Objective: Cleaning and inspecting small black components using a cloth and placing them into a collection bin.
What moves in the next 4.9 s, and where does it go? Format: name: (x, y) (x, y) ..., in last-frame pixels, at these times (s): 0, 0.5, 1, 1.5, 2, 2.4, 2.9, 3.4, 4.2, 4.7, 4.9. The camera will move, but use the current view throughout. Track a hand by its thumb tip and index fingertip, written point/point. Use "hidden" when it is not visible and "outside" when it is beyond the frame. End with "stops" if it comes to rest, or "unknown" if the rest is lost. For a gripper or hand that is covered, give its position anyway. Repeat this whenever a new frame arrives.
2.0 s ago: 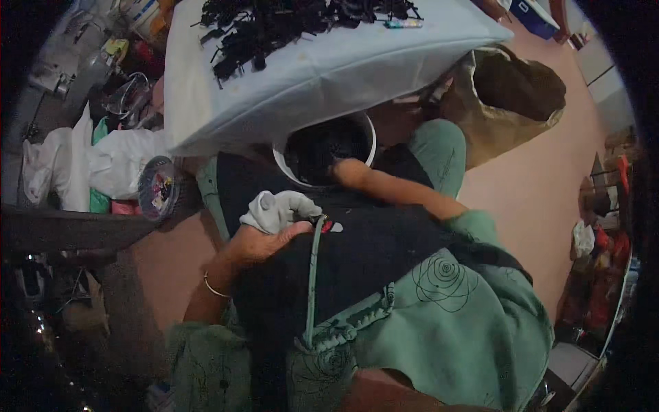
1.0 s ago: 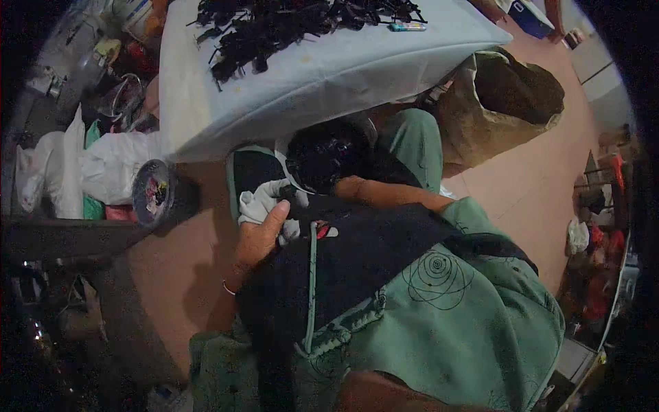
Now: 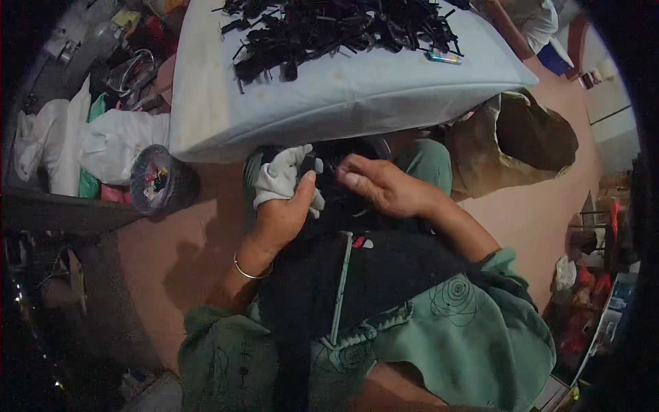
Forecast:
white cloth: (280, 176) (289, 169) (282, 151) (292, 142) (299, 145) (263, 105) (276, 81) (270, 86) (288, 119) (296, 129) (281, 112)
small black plastic component: (308, 165) (324, 154) (312, 139) (318, 134) (320, 134) hidden hidden hidden hidden hidden hidden
small black plastic component: (288, 71) (288, 71) (288, 71) (288, 71) (288, 71) (288, 71) (315, 70) (300, 79) (324, 108) (322, 114) (307, 99)
left hand: (313, 173)/(311, 153) (325, 171)/(321, 146) (316, 146)/(311, 124) (321, 143)/(330, 124) (326, 143)/(327, 120) (300, 101)/(290, 84) (303, 71)/(301, 63) (311, 78)/(295, 67) (326, 121)/(320, 100) (328, 125)/(319, 103) (319, 107)/(312, 94)
right hand: (348, 178)/(343, 176) (332, 161)/(341, 170) (335, 156)/(336, 158) (328, 145)/(339, 148) (326, 141)/(331, 150) (337, 99)/(350, 100) (327, 83)/(334, 79) (322, 113)/(335, 117) (338, 107)/(343, 118) (328, 112)/(332, 131) (343, 101)/(341, 108)

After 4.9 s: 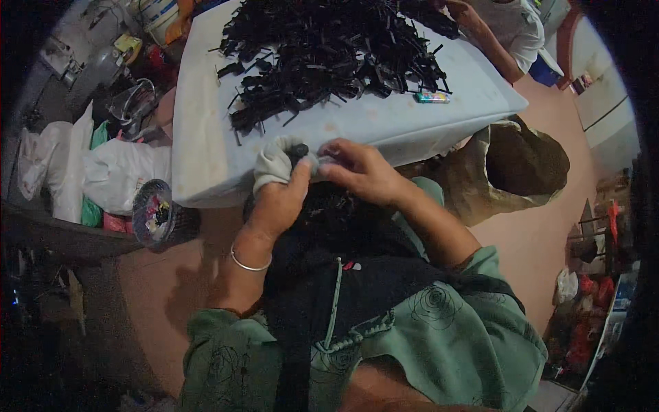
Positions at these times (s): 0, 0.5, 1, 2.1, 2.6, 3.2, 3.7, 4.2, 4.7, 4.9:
white cloth: (273, 166) (288, 172) (291, 173) (297, 154) (278, 171) (285, 174) (289, 181) (276, 174) (293, 176) (292, 172)
small black plastic component: (297, 153) (313, 164) (311, 163) hidden hidden hidden hidden hidden hidden hidden
small black plastic component: hidden hidden hidden (341, 147) (313, 169) (319, 159) (315, 166) (304, 158) (319, 166) (315, 166)
left hand: (308, 160)/(302, 147) (320, 167)/(324, 151) (315, 174)/(308, 148) (325, 158)/(337, 134) (325, 184)/(328, 168) (323, 172)/(322, 156) (319, 177)/(313, 158) (312, 167)/(307, 153) (322, 176)/(322, 157) (320, 176)/(321, 156)
right hand: (331, 154)/(330, 159) (323, 168)/(323, 170) (316, 163)/(322, 181) (359, 126)/(363, 138) (332, 173)/(331, 181) (328, 168)/(339, 173) (321, 164)/(319, 183) (329, 169)/(328, 175) (331, 169)/(336, 173) (328, 173)/(334, 178)

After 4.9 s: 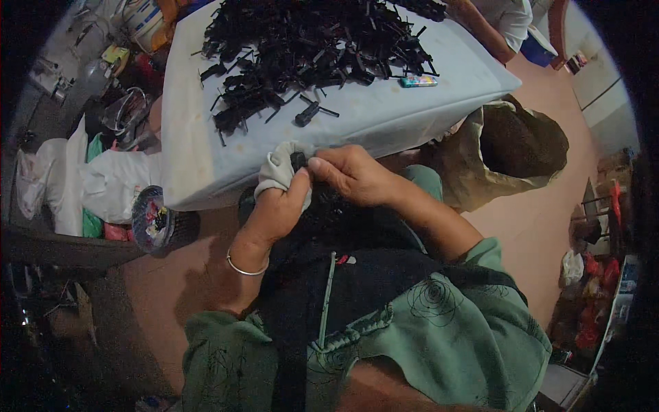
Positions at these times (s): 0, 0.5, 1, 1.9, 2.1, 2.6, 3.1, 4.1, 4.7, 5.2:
white cloth: (276, 169) (279, 174) (268, 170) (278, 168) (283, 176) (265, 159) (278, 166) (273, 163) (281, 158) (270, 150)
small black plastic component: (307, 114) (307, 114) (304, 118) (310, 152) (309, 157) (287, 142) (303, 153) hidden hidden hidden
small black plastic component: hidden hidden hidden hidden hidden hidden hidden (331, 101) (350, 95) (326, 126)
left hand: (304, 170)/(305, 150) (301, 173)/(298, 154) (302, 160)/(291, 146) (313, 165)/(309, 144) (311, 168)/(308, 148) (292, 150)/(291, 138) (305, 164)/(302, 143) (304, 156)/(306, 150) (311, 152)/(316, 143) (304, 141)/(300, 130)
right hand: (312, 167)/(320, 171) (299, 165)/(305, 178) (331, 129)/(337, 126) (316, 157)/(326, 165) (311, 157)/(314, 171) (321, 162)/(320, 156) (314, 159)/(325, 169) (333, 121)/(342, 119) (358, 119)/(360, 116) (351, 149)/(349, 140)

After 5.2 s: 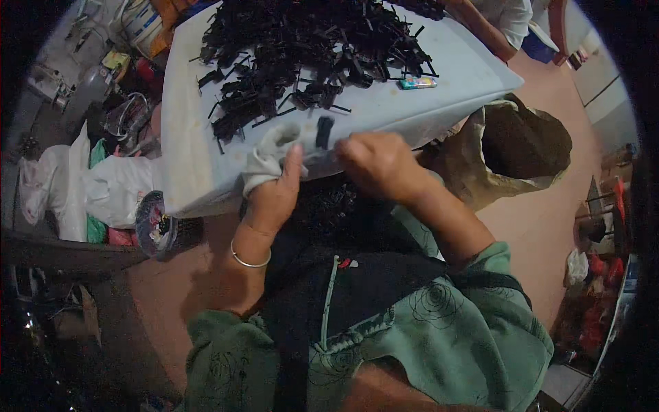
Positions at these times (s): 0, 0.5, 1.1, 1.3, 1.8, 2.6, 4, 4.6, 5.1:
white cloth: (268, 158) (280, 171) (275, 166) (265, 162) (284, 169) (281, 172) (289, 167) (286, 177) (280, 172)
small black plastic component: (323, 132) (310, 162) (301, 158) (291, 150) (308, 163) hidden hidden hidden hidden
small black plastic component: (325, 98) (325, 98) (325, 98) (325, 98) (325, 98) (329, 101) (323, 157) (322, 162) (308, 159)
left hand: (302, 148)/(298, 136) (319, 168)/(318, 151) (310, 162)/(305, 145) (295, 155)/(296, 148) (312, 173)/(318, 157) (314, 164)/(310, 148) (327, 172)/(323, 153) (319, 173)/(317, 157) (321, 164)/(314, 145)
right hand: (350, 155)/(347, 147) (325, 151)/(334, 158) (322, 160)/(324, 162) (331, 170)/(329, 162) (325, 166)/(333, 166) (351, 122)/(356, 115) (324, 160)/(339, 162) (328, 162)/(335, 171) (330, 162)/(331, 175)

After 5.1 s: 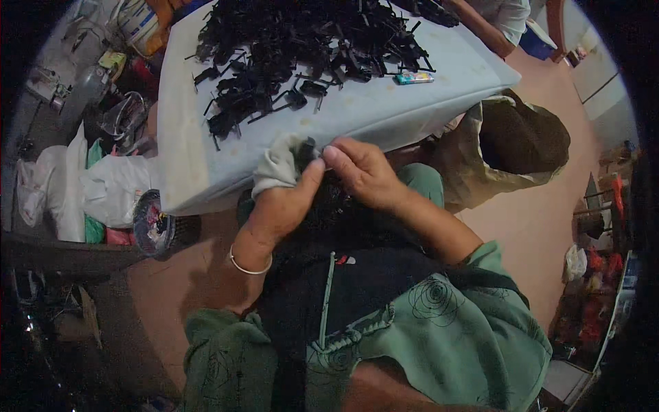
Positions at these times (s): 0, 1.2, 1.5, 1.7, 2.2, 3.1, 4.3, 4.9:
white cloth: (276, 167) (286, 174) (275, 167) (271, 152) (267, 149) (292, 234) (273, 198) (277, 192)
small black plastic component: (313, 90) (313, 90) (317, 86) (317, 101) hidden hidden (309, 195) (316, 188)
left hand: (317, 159)/(310, 140) (306, 173)/(308, 149) (305, 163)/(301, 144) (302, 141)/(293, 126) (301, 142)/(295, 130) (312, 238)/(314, 232) (308, 192)/(296, 176) (316, 193)/(310, 173)
right hand: (325, 157)/(327, 170) (315, 160)/(323, 169) (340, 95)/(339, 87) (341, 123)/(337, 115) (342, 139)/(344, 131) (361, 214)/(363, 212) (315, 208)/(334, 205) (322, 193)/(334, 195)

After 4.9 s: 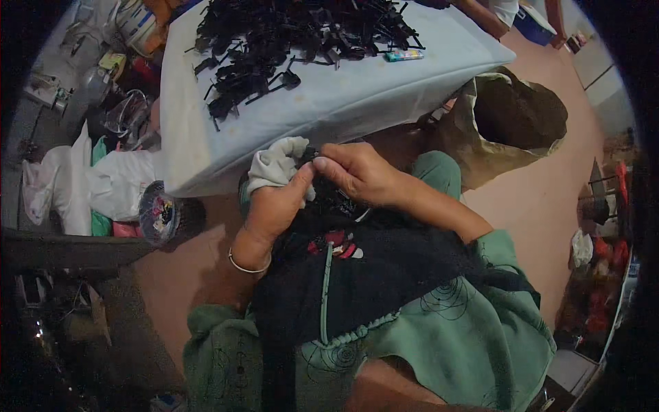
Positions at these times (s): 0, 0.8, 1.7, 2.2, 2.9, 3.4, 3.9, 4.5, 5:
white cloth: (274, 167) (274, 171) (271, 164) (274, 163) (277, 152) (267, 141) (273, 152) (252, 144) (261, 152)
small black plastic component: (308, 156) (298, 159) (290, 154) (288, 149) hidden hidden hidden hidden hidden
small black plastic component: (290, 79) (290, 79) (290, 79) (290, 79) (323, 89) (299, 125) (303, 132) (270, 125) (283, 131)
left hand: (312, 166)/(306, 147) (301, 167)/(295, 141) (293, 162)/(300, 147) (296, 160)/(292, 139) (305, 146)/(308, 134) (305, 143)/(300, 127) (303, 147)/(297, 129) (279, 132)/(278, 119) (285, 139)/(290, 124)
right hand: (317, 164)/(329, 167) (300, 154)/(306, 168) (308, 156)/(316, 159) (295, 154)/(304, 167) (331, 103)/(342, 91) (318, 154)/(322, 137) (306, 140)/(317, 145) (317, 151)/(318, 142) (321, 150)/(321, 138)

